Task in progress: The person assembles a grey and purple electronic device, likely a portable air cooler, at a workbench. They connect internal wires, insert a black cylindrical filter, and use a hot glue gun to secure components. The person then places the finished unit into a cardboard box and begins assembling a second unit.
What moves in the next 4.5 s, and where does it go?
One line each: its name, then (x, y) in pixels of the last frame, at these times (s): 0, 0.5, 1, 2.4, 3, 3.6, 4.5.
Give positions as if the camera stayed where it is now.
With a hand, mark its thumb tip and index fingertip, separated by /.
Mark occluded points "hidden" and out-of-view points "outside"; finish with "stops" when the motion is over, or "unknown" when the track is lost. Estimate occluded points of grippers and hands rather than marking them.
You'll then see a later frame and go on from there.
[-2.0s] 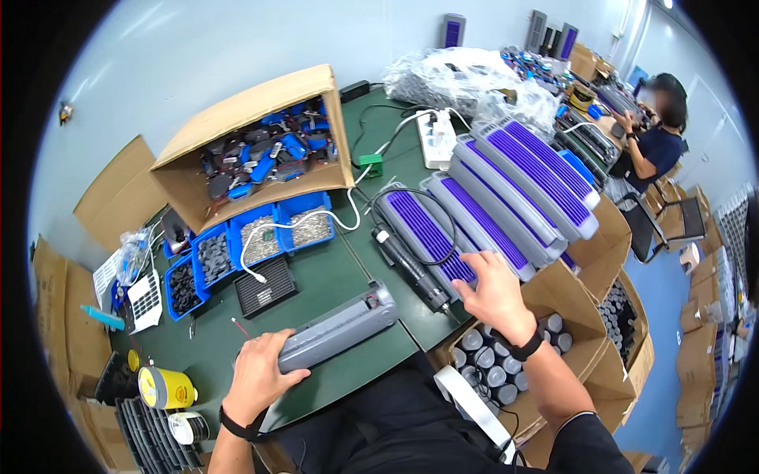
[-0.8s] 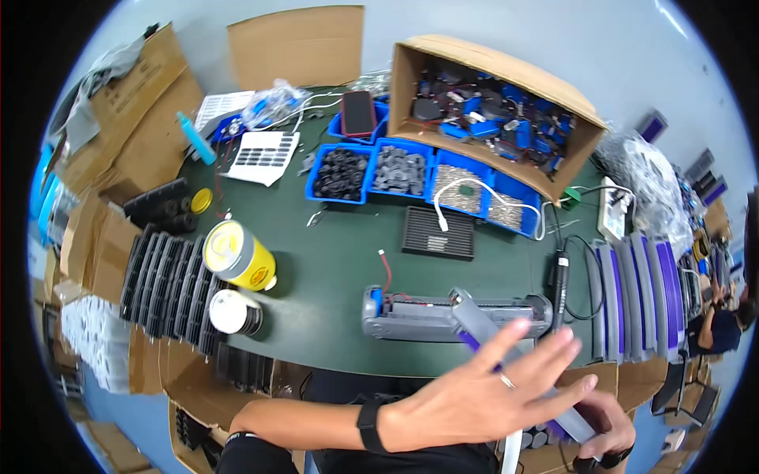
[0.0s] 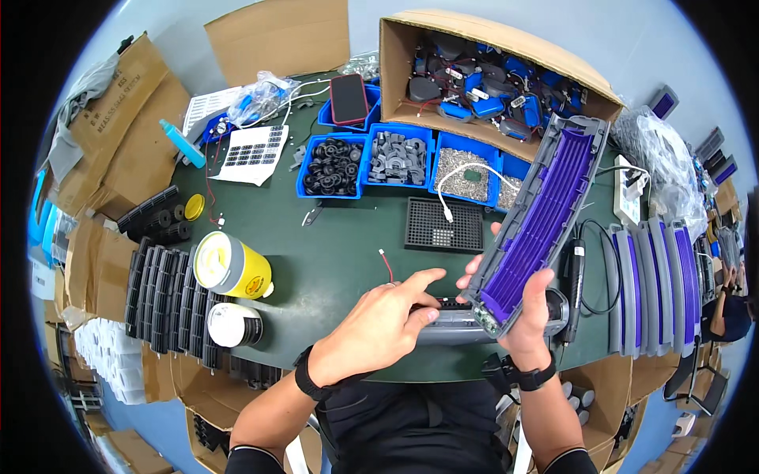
grey cover with purple grille: (540, 225) (559, 241) (571, 289) (549, 346) (555, 347) (551, 343) (571, 333)
left hand: (426, 308)/(438, 275) (415, 311)/(424, 294) (354, 349)/(357, 344) (425, 359)/(421, 359) (434, 351)/(426, 353) (431, 346)/(413, 325) (427, 351)/(431, 340)
right hand: (555, 275)/(496, 227) (573, 316)/(517, 242) (555, 369)/(518, 289) (470, 443)/(510, 286) (471, 437)/(511, 291) (477, 432)/(521, 285) (490, 440)/(517, 285)

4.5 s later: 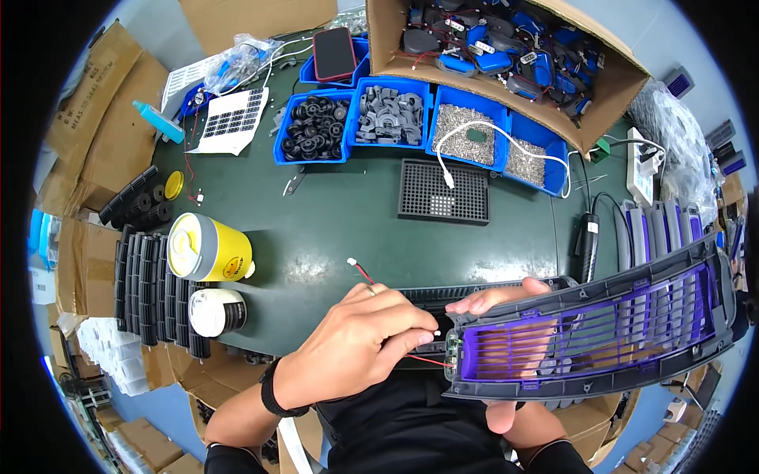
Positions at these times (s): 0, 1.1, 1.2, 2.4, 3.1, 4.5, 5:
grey cover with purple grille: (591, 335) (560, 348) (558, 347) (555, 335) (553, 330) (533, 377) (553, 363)
left hand: (424, 341)/(429, 328) (401, 317)/(413, 315) (400, 316)/(413, 315) (410, 320)/(407, 313) (410, 320)/(409, 317) (397, 325)/(410, 317) (436, 396)/(457, 344)
right hand: (491, 447)/(531, 271) (447, 449)/(496, 271) (447, 448)/(496, 272) (469, 445)/(511, 264) (455, 437)/(501, 269) (412, 418)/(477, 286) (444, 431)/(506, 287)

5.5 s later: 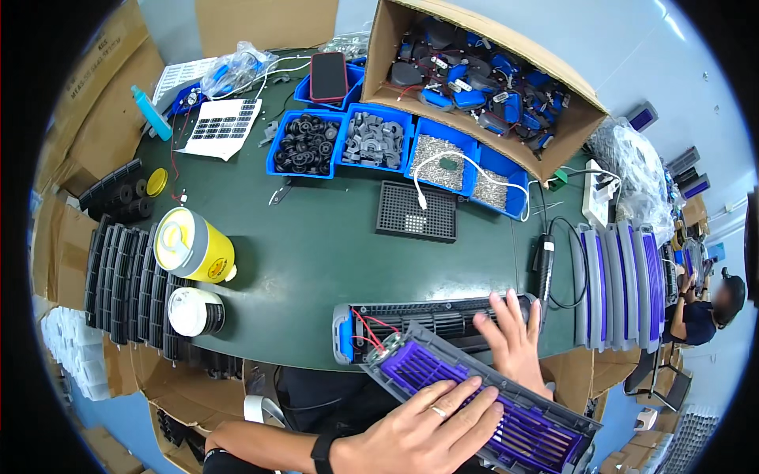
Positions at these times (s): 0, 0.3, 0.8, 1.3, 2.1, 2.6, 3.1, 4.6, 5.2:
grey fan housing with black rotor: (439, 324) (416, 286) (409, 273) stops
grey cover with purple grille: (480, 409) (488, 374) (413, 342) (406, 314) (410, 311) (406, 309) (409, 309) (436, 333) (416, 333)
white charging cable: (508, 184) (508, 184) (508, 184) (520, 198) (520, 226) (519, 233) (516, 237) (587, 227) (587, 227)
left hand: (472, 437)/(494, 409) (441, 388)/(482, 360) (412, 360)/(424, 330) (413, 329)/(423, 293) (424, 326)/(428, 289) (425, 324)/(427, 290) (427, 324)/(427, 292) (419, 350)/(428, 316) (431, 352)/(441, 317)
right hand: (467, 362)/(478, 315) (458, 303)/(459, 253) (452, 223)/(435, 209) (498, 256)/(495, 249) (504, 296)/(502, 296) (506, 298)/(503, 299) (505, 299)/(507, 293) (481, 325)/(493, 315) (492, 327)/(490, 316)

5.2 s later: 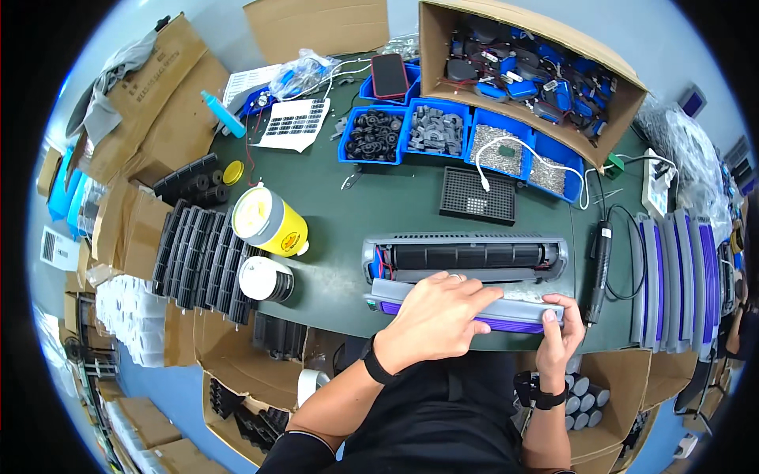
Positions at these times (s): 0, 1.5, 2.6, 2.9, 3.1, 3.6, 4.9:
grey fan housing with black rotor: (466, 256) (466, 256) (564, 215) (579, 292) (561, 299) (477, 301) (448, 297)
grey cover with purple grille: (474, 310) (499, 305) (723, 172) (702, 126) (721, 169) (523, 87) (494, 228)
left hand: (486, 329)/(498, 294) (498, 330)/(510, 285) (560, 254)/(540, 156) (450, 226)/(456, 173) (459, 242)/(472, 189) (452, 235)/(394, 84) (398, 334)/(364, 213)
right hand: (548, 311)/(547, 300) (590, 349)/(606, 289) unknown

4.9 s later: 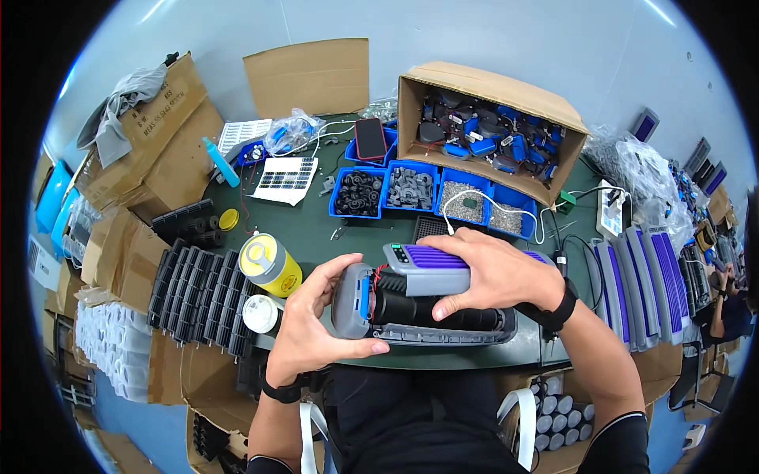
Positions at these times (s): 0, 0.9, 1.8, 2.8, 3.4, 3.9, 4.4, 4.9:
grey fan housing with black rotor: (425, 318) (388, 296) (433, 342) (460, 315) (459, 307) stops
grey cover with purple grille: (457, 263) (431, 282) (456, 329) (455, 342) hidden hidden hidden hidden
left hand: (387, 348)/(356, 256) (435, 322)/(405, 241) (393, 308)/(392, 238) (384, 276)/(381, 281) (387, 279)/(384, 285) (427, 222)/(422, 220) (445, 209)/(446, 209) (452, 196)/(451, 197)
right hand: (437, 323)/(429, 243) (425, 361)/(425, 244) (483, 404)/(463, 340) (533, 333)/(524, 296) (530, 272)/(525, 270) (496, 340)/(500, 342) (481, 342)/(490, 343) (482, 340)/(491, 343)

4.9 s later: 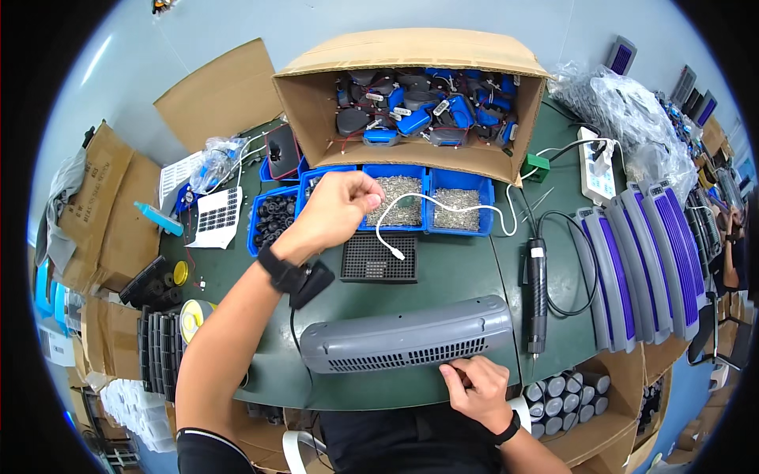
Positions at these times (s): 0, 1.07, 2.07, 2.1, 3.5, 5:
pinch of small silver screws: (379, 199) (426, 375) (426, 401) (426, 400) (373, 398) (313, 314)
left hand: (377, 203)/(377, 204) (420, 373)/(426, 372) (425, 398)/(430, 397) (424, 398)/(430, 398) (376, 393)/(386, 396) (308, 318)/(306, 307)
right hand: (445, 366)/(456, 369) (462, 378)/(465, 378) (428, 405)/(423, 396) (427, 406)/(422, 397) (378, 402)/(370, 391) (416, 383)/(417, 382)

